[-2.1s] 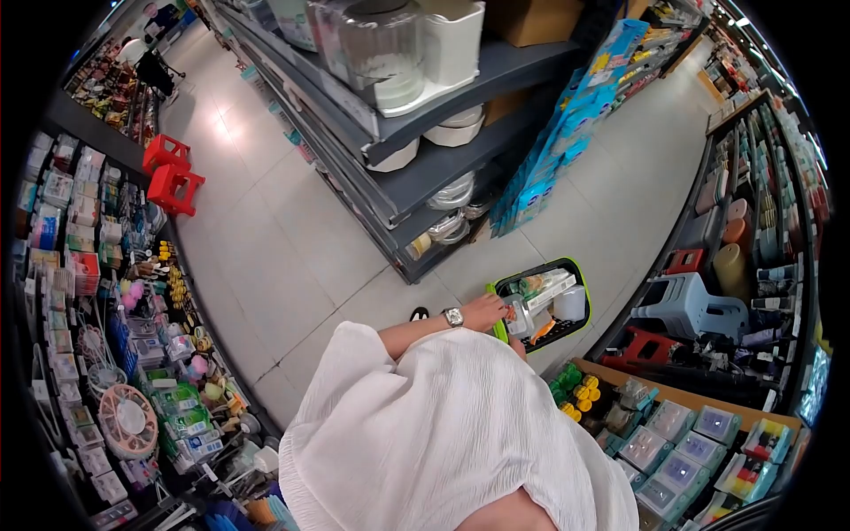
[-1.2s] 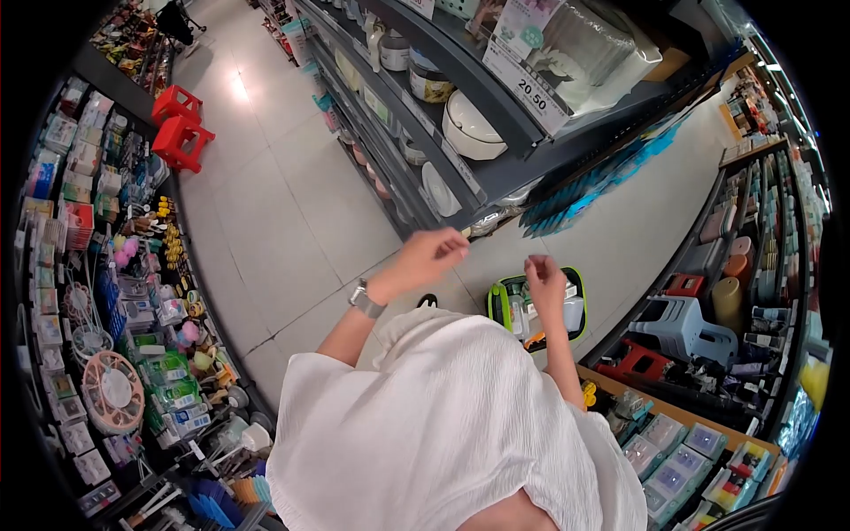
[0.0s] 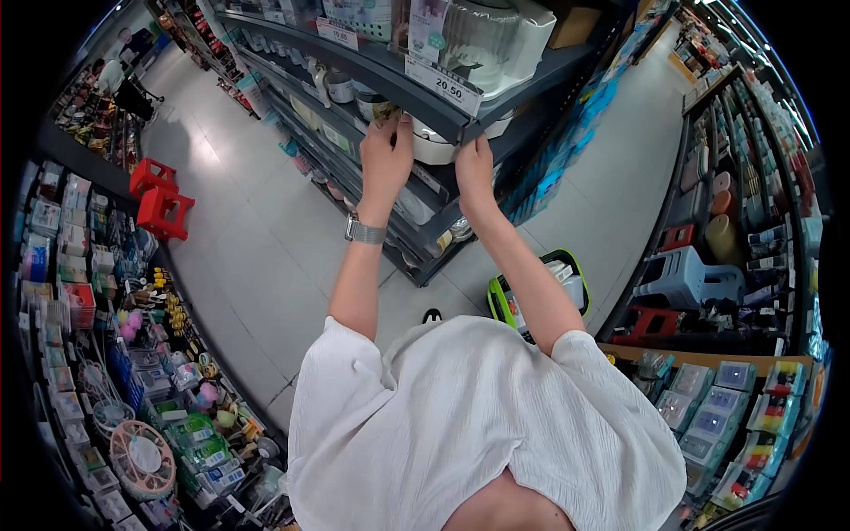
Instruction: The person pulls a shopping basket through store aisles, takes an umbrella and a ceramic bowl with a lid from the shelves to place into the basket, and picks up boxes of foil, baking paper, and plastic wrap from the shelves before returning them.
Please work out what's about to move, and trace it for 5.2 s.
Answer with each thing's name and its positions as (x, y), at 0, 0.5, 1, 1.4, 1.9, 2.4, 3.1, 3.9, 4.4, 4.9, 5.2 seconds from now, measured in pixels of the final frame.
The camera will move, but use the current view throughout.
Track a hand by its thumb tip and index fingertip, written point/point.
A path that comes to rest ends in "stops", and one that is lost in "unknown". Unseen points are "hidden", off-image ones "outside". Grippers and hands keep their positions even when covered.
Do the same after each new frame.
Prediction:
white ceramic bowl with lid: (433, 142) (476, 164) (536, 213) (563, 220) (566, 223) (564, 230) (565, 246) (580, 263) (555, 304) (547, 308) (533, 306)
left hand: (405, 120)/(406, 119) (474, 184)/(443, 149) (542, 254)/(515, 190) (554, 259)/(549, 192) (566, 268)/(553, 178) (560, 277)/(536, 192) (560, 298)/(552, 234) (580, 277)/(575, 246) (567, 306)/(553, 295) (557, 311)/(542, 300) (546, 308)/(528, 296)
right hand: (467, 130)/(458, 130) (517, 159)/(499, 149) (582, 211)/(559, 197) (606, 219)/(583, 203) (615, 230)/(600, 197) (604, 227)/(576, 207) (582, 216)/(564, 208) (607, 265)/(594, 250) (571, 311)/(570, 301) (558, 313)/(558, 306) (545, 307)/(539, 310)

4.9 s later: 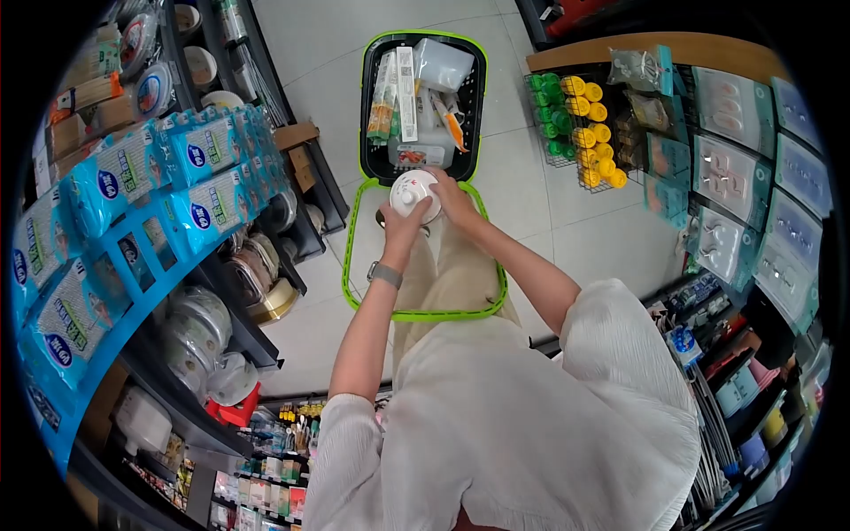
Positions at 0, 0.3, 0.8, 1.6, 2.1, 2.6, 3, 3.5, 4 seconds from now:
green and black shopping basket: (422, 109) (422, 109) (422, 109) (422, 109) (418, 119) (419, 120) (428, 106) (431, 64) outside
white ceramic bowl with lid: (416, 196) (410, 179) (409, 150) stops
left hand: (427, 199)/(400, 195) (420, 177)/(392, 180) (419, 158)/(391, 144) (403, 174)/(380, 160) (392, 322)/(374, 318) (398, 310)/(376, 304) (416, 315)/(391, 306) (420, 290)/(411, 286) (466, 185)/(454, 180)
right hand: (433, 187)/(425, 169) (421, 164)/(424, 163) (414, 141)/(420, 135) (424, 149)/(443, 147) (447, 258)/(457, 261) (468, 279)/(484, 292) (477, 293)/(502, 294) (491, 296)/(509, 275) (544, 172)/(546, 164)

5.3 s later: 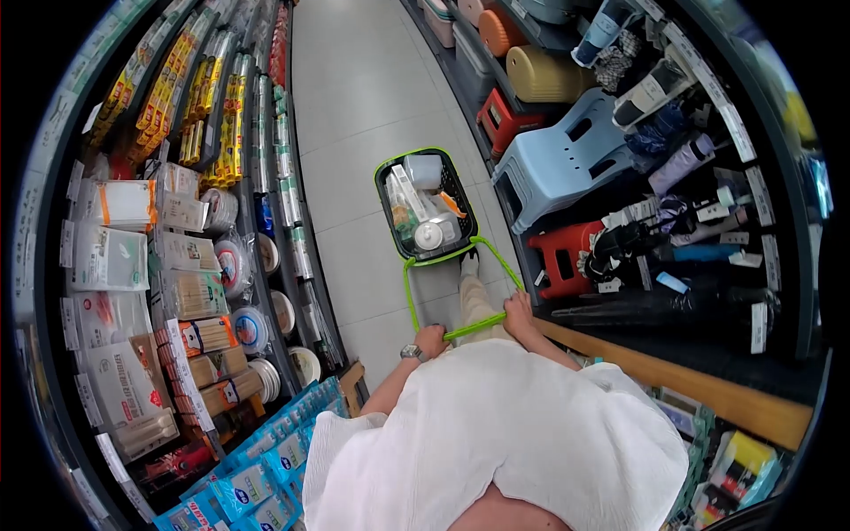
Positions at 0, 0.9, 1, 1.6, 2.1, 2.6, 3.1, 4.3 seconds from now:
green and black shopping basket: (425, 206) (405, 128) (395, 124) (358, 92) (349, 77) (339, 60) (327, 50) (328, 54)
left hand: (449, 340)/(444, 336) (423, 237)/(418, 237) (426, 231)/(420, 231) (393, 149)/(388, 152) (373, 133)/(369, 136) (375, 89)/(375, 93) (349, 89)/(346, 91) (364, 95)/(361, 98)
right hand: (508, 312)/(508, 306) (479, 195)/(477, 195) (479, 183)/(478, 184) (437, 105)/(432, 101) (417, 102)/(416, 101) (410, 57)/(410, 58) (389, 65)/(390, 65) (401, 68)/(401, 66)

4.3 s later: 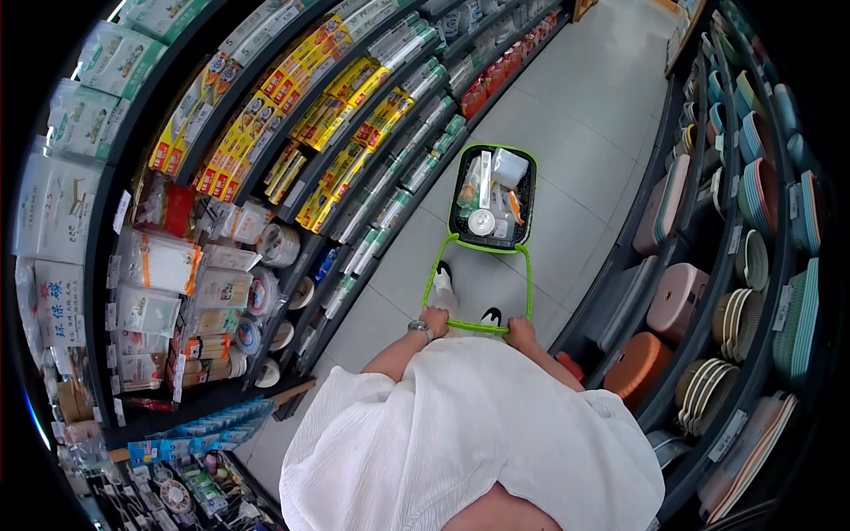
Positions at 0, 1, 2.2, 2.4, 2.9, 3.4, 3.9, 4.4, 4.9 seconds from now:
green and black shopping basket: (493, 198) (479, 133) (493, 96) (499, 83) (509, 82) (501, 86) (479, 92) (457, 103) (448, 114)
left hand: (445, 326)/(444, 319) (436, 236)/(436, 234) (440, 178)/(443, 176) (451, 158)/(454, 153) (451, 170)/(456, 156) (447, 173)/(450, 166) (429, 165)/(435, 163) (405, 175)/(407, 170) (389, 182)/(391, 176)
right hand: (506, 333)/(510, 328) (486, 250)/(495, 247) (491, 190)/(497, 191) (488, 171)/(497, 172) (490, 175)/(497, 177) (484, 178)/(493, 183) (468, 183)/(480, 185) (431, 191)/(447, 195) (420, 201)/(436, 204)

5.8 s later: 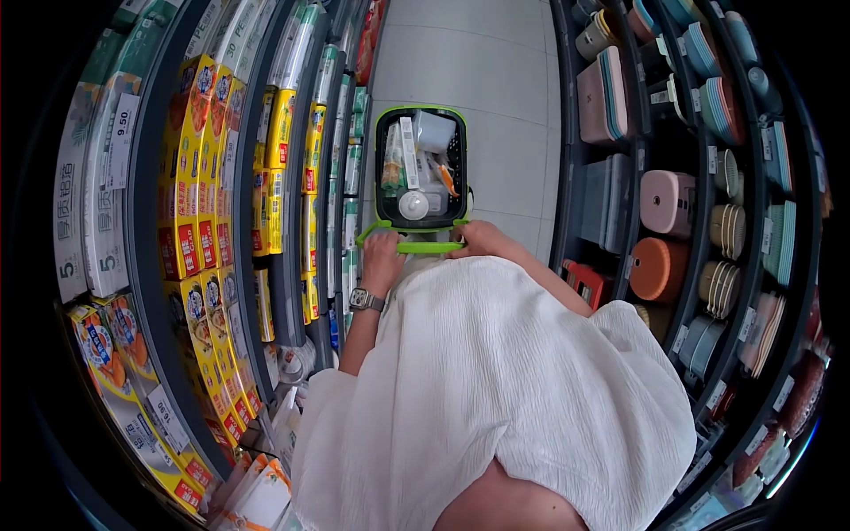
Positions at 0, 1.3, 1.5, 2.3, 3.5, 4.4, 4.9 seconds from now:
green and black shopping basket: (421, 167) (415, 129) (414, 123) (416, 101) (434, 100) (457, 52) (441, 25)
left hand: (403, 252)/(398, 242) (389, 235)/(386, 229) (386, 230)/(383, 222) (385, 222)/(387, 218) (404, 224)/(404, 221) (428, 159)/(420, 147) (386, 76)/(375, 66)
right hand: (453, 257)/(461, 241) (450, 240)/(455, 231) (446, 234)/(453, 225) (444, 227)/(456, 221) (463, 213)/(475, 209) (474, 150)/(477, 152) (469, 80)/(473, 87)

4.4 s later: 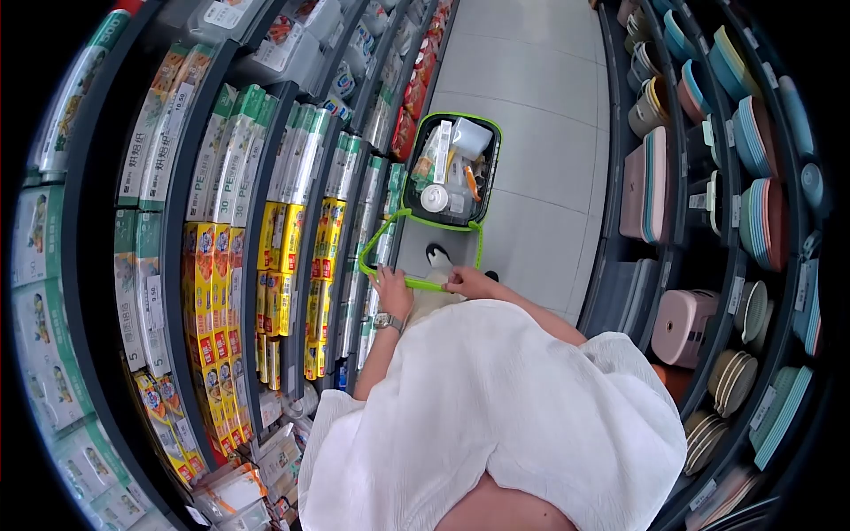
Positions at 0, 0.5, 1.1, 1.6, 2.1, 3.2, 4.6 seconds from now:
green and black shopping basket: (450, 171) (444, 151) (440, 134) (447, 124) (456, 145) (457, 156) (457, 156)
long white and green foil box: (442, 151) (442, 151) (442, 151) (442, 151) (442, 151) (442, 151) (456, 103)
left hand: (407, 286)/(402, 274) (377, 201)/(367, 189) (376, 162)/(372, 155) (395, 154)/(382, 149) (435, 282)/(438, 288) (456, 158)/(454, 161) (400, 65)/(392, 72)
right hand: (444, 287)/(453, 285) (447, 216)/(455, 218) (447, 172)/(457, 168) (471, 117)/(477, 116) (490, 97)/(494, 97) (466, 128)/(469, 130) (482, 63)/(468, 73)

